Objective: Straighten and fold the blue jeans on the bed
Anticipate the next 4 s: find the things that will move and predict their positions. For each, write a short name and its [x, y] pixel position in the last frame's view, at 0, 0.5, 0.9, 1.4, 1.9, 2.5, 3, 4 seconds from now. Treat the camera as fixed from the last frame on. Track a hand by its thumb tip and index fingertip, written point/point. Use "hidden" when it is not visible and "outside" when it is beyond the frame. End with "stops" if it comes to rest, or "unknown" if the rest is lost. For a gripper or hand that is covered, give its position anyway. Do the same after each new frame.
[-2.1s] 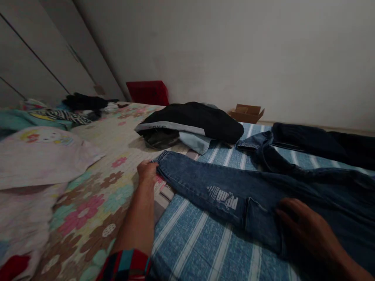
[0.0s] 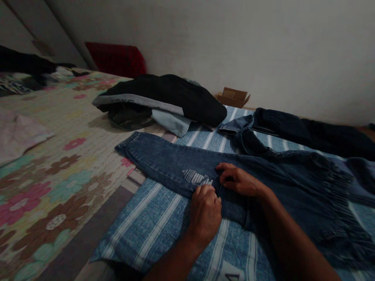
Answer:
right hand: [225, 186]/[222, 187] [223, 183]/[222, 186] [223, 183]/[222, 186] [222, 195]/[215, 194] [221, 196]/[217, 196] [222, 196]/[219, 195] [222, 194]/[218, 195] [220, 186]/[219, 185]

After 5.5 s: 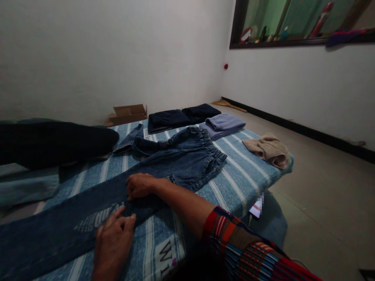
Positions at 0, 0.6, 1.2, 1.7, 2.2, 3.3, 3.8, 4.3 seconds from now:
blue jeans with elastic waist: [154, 170] [155, 169] [160, 176] [162, 176] stops
left hand: [133, 215]/[136, 225] [134, 216]/[136, 226] [132, 224]/[136, 237] [133, 212]/[133, 216] [129, 214]/[133, 209] [134, 208]/[136, 203] [134, 210]/[134, 207] [133, 210]/[136, 209]

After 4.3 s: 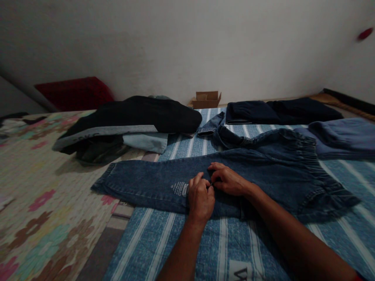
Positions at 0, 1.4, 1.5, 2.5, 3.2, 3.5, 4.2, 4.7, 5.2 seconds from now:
left hand: [208, 188]/[211, 189] [207, 184]/[212, 188] [207, 185]/[212, 188] [209, 184]/[213, 182] [209, 183]/[213, 182] [209, 183]/[212, 183] [211, 181]/[213, 182] stops
right hand: [217, 185]/[211, 186] [216, 186]/[212, 187] [215, 185]/[212, 187] [215, 185]/[212, 186] [221, 187]/[218, 187] [220, 185]/[218, 188] [225, 181]/[224, 176] [222, 187]/[220, 188] [223, 188]/[223, 191]

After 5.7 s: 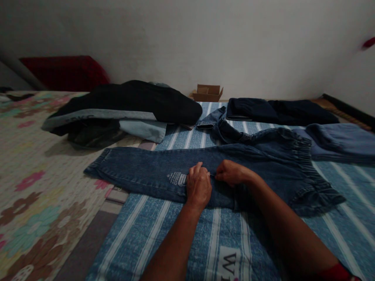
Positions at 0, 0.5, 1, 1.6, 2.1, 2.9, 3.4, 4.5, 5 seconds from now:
left hand: [207, 173]/[209, 175] [208, 174]/[209, 175] [208, 174]/[209, 177] [203, 172]/[208, 178] [204, 210]/[209, 203] [203, 206]/[208, 209] [207, 209]/[205, 213] [206, 193]/[209, 182] [204, 191]/[208, 183]
right hand: [218, 178]/[223, 184] [217, 178]/[225, 184] [217, 177]/[223, 181] [213, 177]/[208, 178] [207, 181]/[207, 178] [205, 180]/[206, 177] [205, 183]/[207, 180] [203, 171]/[203, 173] [205, 166]/[205, 168]

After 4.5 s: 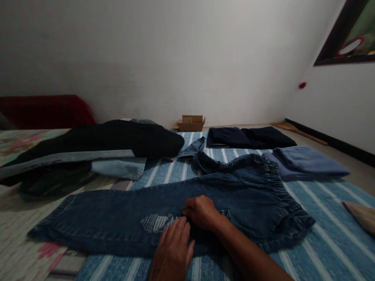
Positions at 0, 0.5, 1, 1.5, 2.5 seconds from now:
left hand: [188, 240]/[192, 225] [186, 238]/[191, 226] [187, 240]/[192, 222] [187, 221]/[190, 224] [191, 149]/[188, 147]
right hand: [185, 211]/[186, 213] [187, 205]/[188, 207] [188, 204]/[188, 209] [189, 200]/[191, 206] [237, 164]/[237, 166]

